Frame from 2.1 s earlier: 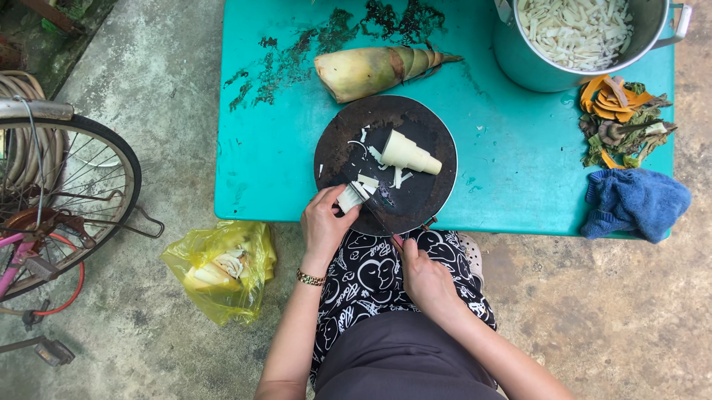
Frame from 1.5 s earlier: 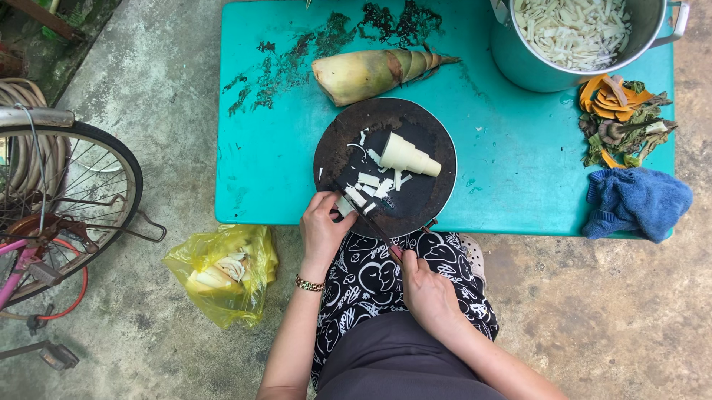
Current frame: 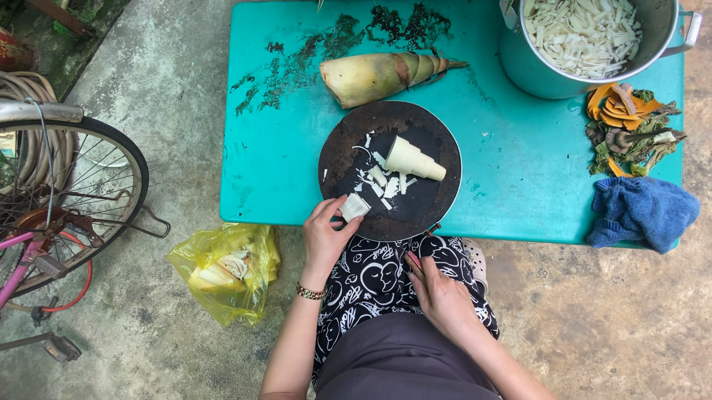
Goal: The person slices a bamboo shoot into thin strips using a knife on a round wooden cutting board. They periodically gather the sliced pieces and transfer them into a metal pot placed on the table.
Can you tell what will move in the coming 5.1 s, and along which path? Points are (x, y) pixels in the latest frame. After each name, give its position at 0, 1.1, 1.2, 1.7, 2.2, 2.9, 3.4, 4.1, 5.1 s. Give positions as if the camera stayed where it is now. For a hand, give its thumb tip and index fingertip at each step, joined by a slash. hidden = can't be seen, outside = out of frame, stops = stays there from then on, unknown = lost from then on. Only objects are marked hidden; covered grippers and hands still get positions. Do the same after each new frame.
kitchen knife with reddish handle: (395, 241) (385, 242) (384, 241) (377, 227) (381, 241) (387, 236) (374, 232) (381, 239) (371, 234)
right hand: (413, 278)/(426, 272) (405, 278)/(414, 271) (405, 279)/(412, 268) (397, 262)/(406, 254) (401, 278)/(411, 272) (399, 269)/(408, 261) (392, 260)/(400, 255) (396, 274)/(406, 267) (387, 270)/(397, 265)

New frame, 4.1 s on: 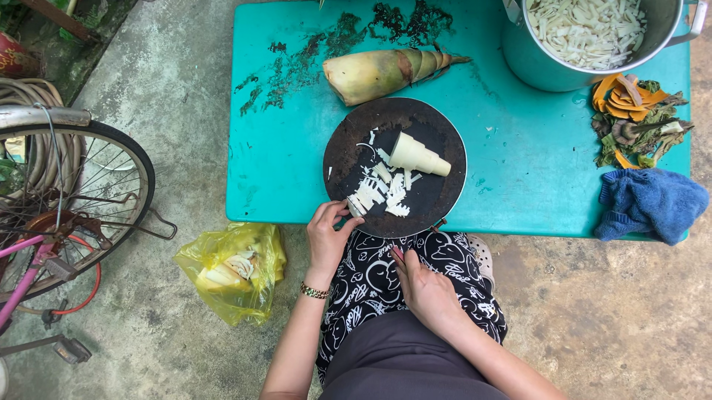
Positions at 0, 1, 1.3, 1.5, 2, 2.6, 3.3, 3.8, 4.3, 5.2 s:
kitchen knife with reddish handle: (384, 237) (374, 232) (384, 226) (401, 226) (384, 235) (386, 229) (386, 235) (387, 235) (388, 247) (397, 235)
comb-shaped bamboo slice: hidden hidden hidden hidden hidden hidden hidden hidden (365, 191) (351, 207)
left hand: (362, 220)/(347, 204) (357, 219)/(349, 203) (362, 219)/(349, 203) (366, 216)/(357, 204) (356, 209)/(356, 204) (357, 209)/(355, 205) (346, 207)/(346, 203) (366, 203)/(361, 198) (367, 193)/(359, 187) (347, 203)/(341, 199)
right hand: (399, 271)/(409, 264) (390, 268)/(400, 262) (400, 266)/(411, 258) (411, 259)/(424, 253) (401, 276)/(411, 270) (401, 271)/(411, 261) (401, 274)/(413, 267) (405, 267)/(416, 259) (405, 278)/(413, 261) (411, 273)/(422, 266)

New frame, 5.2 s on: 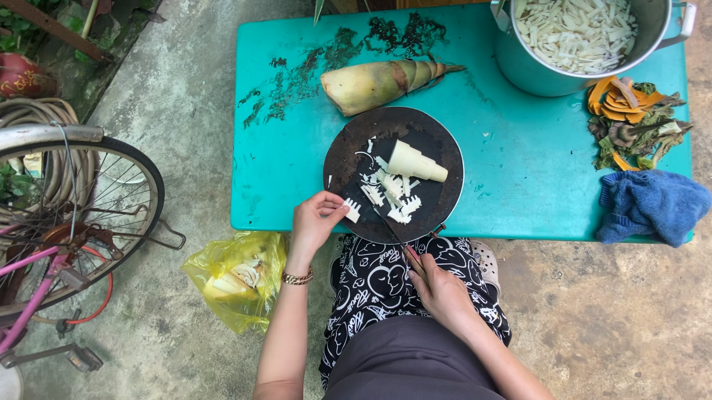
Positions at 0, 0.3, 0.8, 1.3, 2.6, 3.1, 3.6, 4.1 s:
kitchen knife with reddish handle: (397, 237) (389, 241) (382, 246) (384, 248) (379, 246) (385, 235) (389, 246) (389, 253)
left hand: (347, 206)/(342, 202) (350, 209)/(342, 202) (349, 208)/(345, 207) (349, 208)/(347, 208) (344, 214)/(342, 212) (340, 200)/(338, 191) (363, 199)/(356, 201) (394, 204)/(392, 197)
right hand: (412, 274)/(423, 267) (408, 280)/(419, 275) (399, 282)/(408, 275) (400, 285)/(409, 277) (399, 280)/(408, 274) (407, 274)/(418, 266) (410, 279)/(417, 261) (406, 286)/(416, 274)

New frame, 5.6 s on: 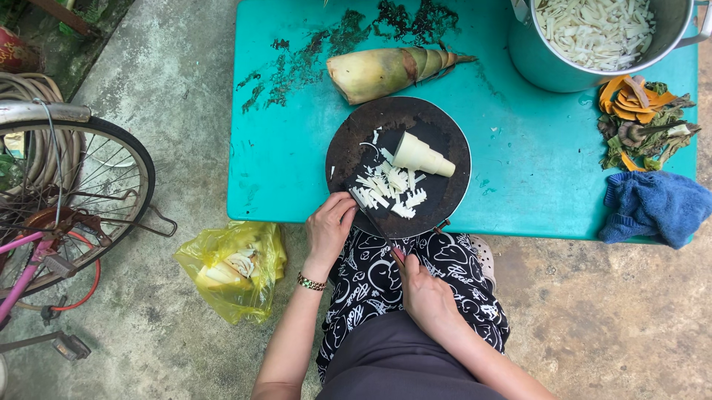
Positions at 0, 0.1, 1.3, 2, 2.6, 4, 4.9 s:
kitchen knife with reddish handle: (384, 236) (385, 233) (395, 238) (386, 240) (397, 229) (399, 247) (392, 233)
left hand: (353, 209)/(352, 204) (353, 209)/(352, 203) (341, 195)/(336, 187) (346, 201)/(344, 198) (353, 197)/(351, 194) (341, 223)/(336, 219) (358, 207)/(354, 199)
right hand: (404, 274)/(411, 268) (401, 268)/(411, 263) (411, 272)/(423, 266) (409, 275)/(420, 267) (408, 260)/(420, 254) (417, 278)/(428, 267) (407, 274)/(420, 269)

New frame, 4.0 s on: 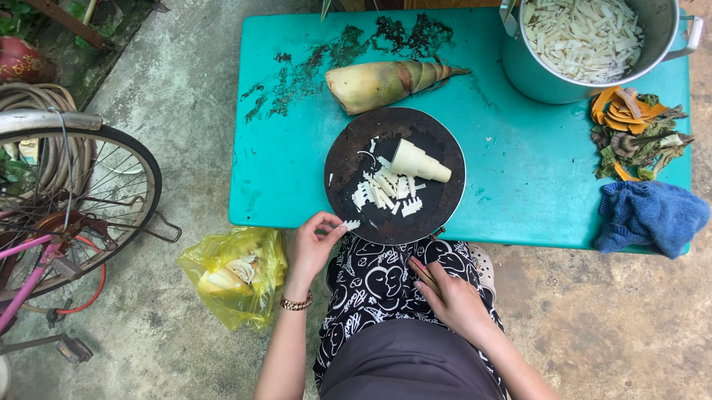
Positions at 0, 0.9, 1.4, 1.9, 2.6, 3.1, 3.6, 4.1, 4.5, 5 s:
kitchen knife with reddish handle: (403, 254) (396, 240) (402, 245) (404, 241) (401, 243) (404, 241) (405, 237) (395, 241) stops
comb-shaped bamboo slice: (412, 207) (412, 207) (412, 207) (412, 207) (412, 207) (380, 207) (351, 207) (363, 203) stops
left hand: (347, 229)/(341, 225) (364, 213)/(360, 205) (366, 212)/(363, 206) (362, 213)/(362, 208) (373, 203)/(373, 200) (416, 202)/(417, 195) (348, 208)/(341, 201) (355, 209)/(354, 204) (355, 212)/(355, 206) (357, 214)/(357, 209)
right hand: (420, 286)/(431, 275) (410, 281)/(423, 277) (415, 279)/(427, 275) (429, 272)/(435, 262) (417, 275)/(427, 263) (419, 273)/(432, 266) (418, 273)/(430, 266) (411, 277)/(422, 270) (416, 279)/(426, 265) (407, 270)/(418, 265)

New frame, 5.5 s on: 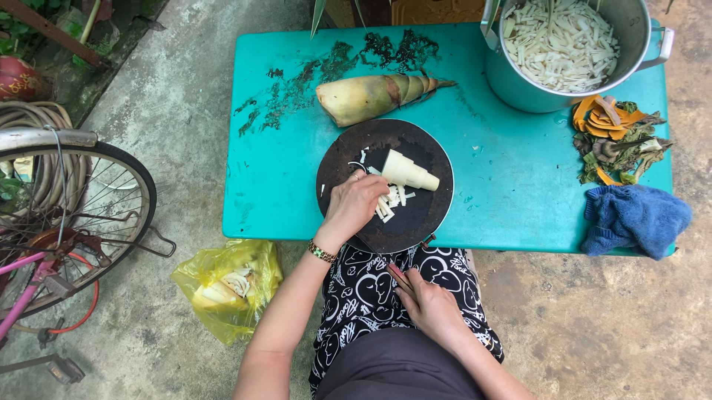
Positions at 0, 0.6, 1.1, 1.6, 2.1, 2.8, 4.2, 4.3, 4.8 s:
kitchen knife with reddish handle: (383, 256) (388, 253) (388, 254) (388, 252) (400, 248) (384, 248) (389, 245) (388, 248) (379, 262)
small flat bamboo slice: hidden hidden hidden hidden (340, 201) (350, 210) (355, 209) (356, 210) hidden
left hand: (379, 193)/(387, 191) (355, 198)/(365, 193) (379, 196)/(375, 184) (379, 196)/(376, 189) (336, 200)/(335, 196) (353, 224)/(351, 216) (356, 218)/(354, 211) (347, 207)/(346, 202) (373, 204)/(367, 201)
right hand: (399, 291)/(409, 281) (408, 287)/(419, 279) (410, 286)/(420, 279) (409, 285)/(419, 277) (414, 277)/(425, 271) (396, 286)/(408, 281) (397, 282)/(408, 276) (402, 287)/(413, 283) (396, 297)/(404, 284)

